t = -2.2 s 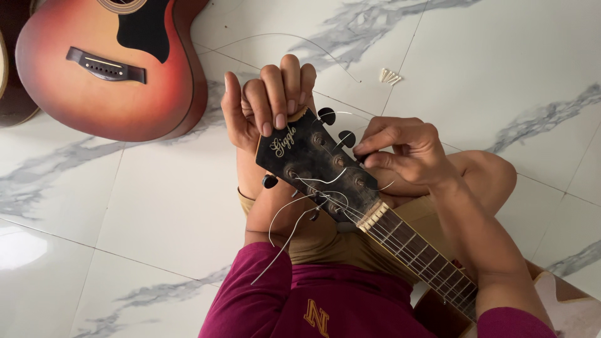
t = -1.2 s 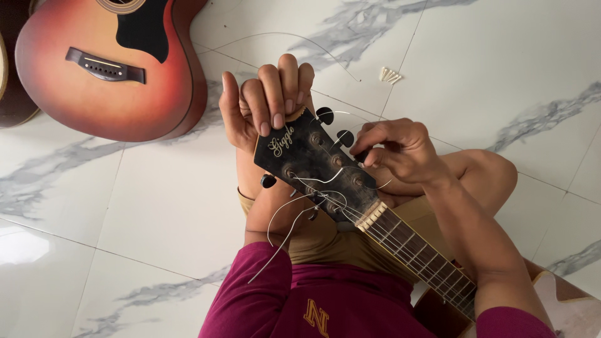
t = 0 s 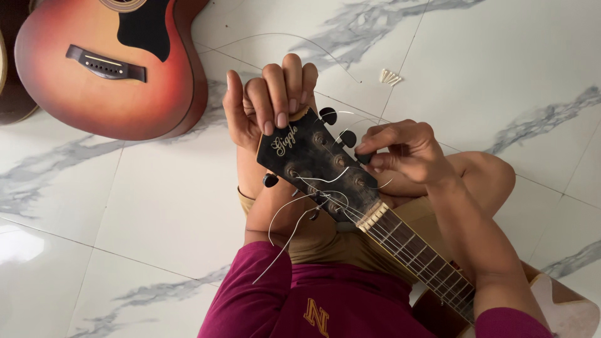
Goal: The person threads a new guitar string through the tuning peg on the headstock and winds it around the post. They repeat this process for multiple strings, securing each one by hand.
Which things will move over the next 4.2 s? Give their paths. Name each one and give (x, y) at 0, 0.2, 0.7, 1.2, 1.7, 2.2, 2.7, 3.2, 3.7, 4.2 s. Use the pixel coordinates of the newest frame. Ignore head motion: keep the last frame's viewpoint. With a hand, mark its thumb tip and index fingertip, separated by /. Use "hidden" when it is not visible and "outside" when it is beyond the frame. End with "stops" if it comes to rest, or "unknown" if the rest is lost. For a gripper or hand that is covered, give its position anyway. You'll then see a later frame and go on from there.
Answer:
right hand: (371, 163)/(362, 152) (367, 156)/(360, 151) (366, 158)/(358, 152) (357, 151)/(378, 162) (364, 158)/(357, 151) (366, 156)/(359, 149) (364, 158)/(358, 155) (358, 151)/(369, 162) (365, 161)/(362, 152) (364, 159)/(359, 150)

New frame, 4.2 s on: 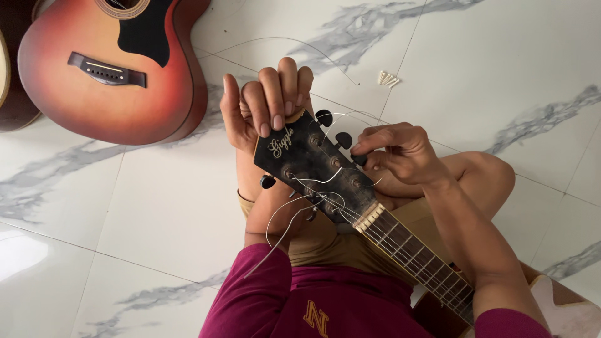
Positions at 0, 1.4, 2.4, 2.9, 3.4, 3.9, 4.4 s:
right hand: (362, 161)/(357, 151) (368, 164)/(363, 145) (362, 160)/(359, 152) (364, 163)/(355, 155) (355, 153)/(373, 163) (357, 158)/(366, 148) (364, 161)/(359, 152)

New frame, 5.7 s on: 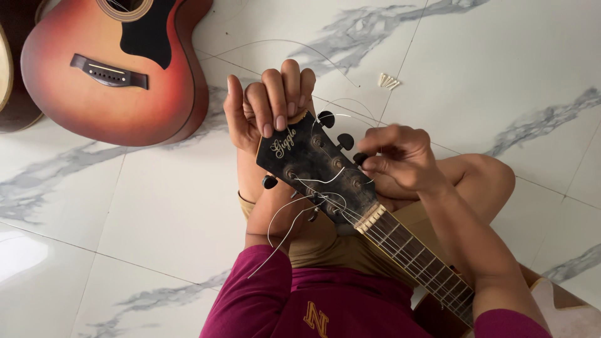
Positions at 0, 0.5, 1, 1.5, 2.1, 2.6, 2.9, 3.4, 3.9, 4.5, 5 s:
right hand: (364, 165)/(362, 149) (364, 158)/(359, 153) (363, 154)/(359, 154) (355, 153)/(367, 166) (364, 165)/(361, 154) (362, 158)/(359, 153) (364, 151)/(357, 152) (361, 158)/(357, 162) (359, 155)/(364, 166) (362, 168)/(357, 153) (362, 164)/(354, 154)

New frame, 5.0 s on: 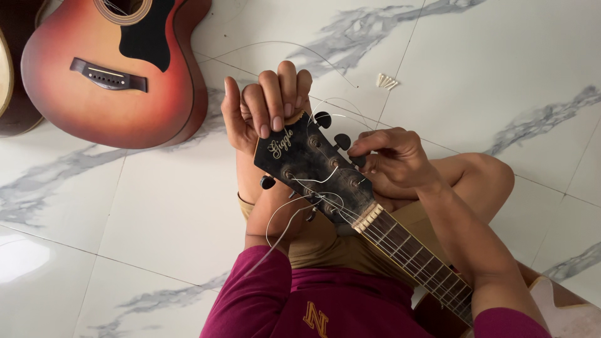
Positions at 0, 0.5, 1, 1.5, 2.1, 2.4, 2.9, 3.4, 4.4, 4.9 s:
right hand: (361, 164)/(353, 154) (357, 160)/(363, 165) (355, 157)/(367, 166) (364, 160)/(359, 152) (358, 161)/(353, 161) (356, 151)/(353, 166) (364, 165)/(354, 150) (360, 165)/(352, 151) (353, 151)/(353, 169) (362, 165)/(354, 151)

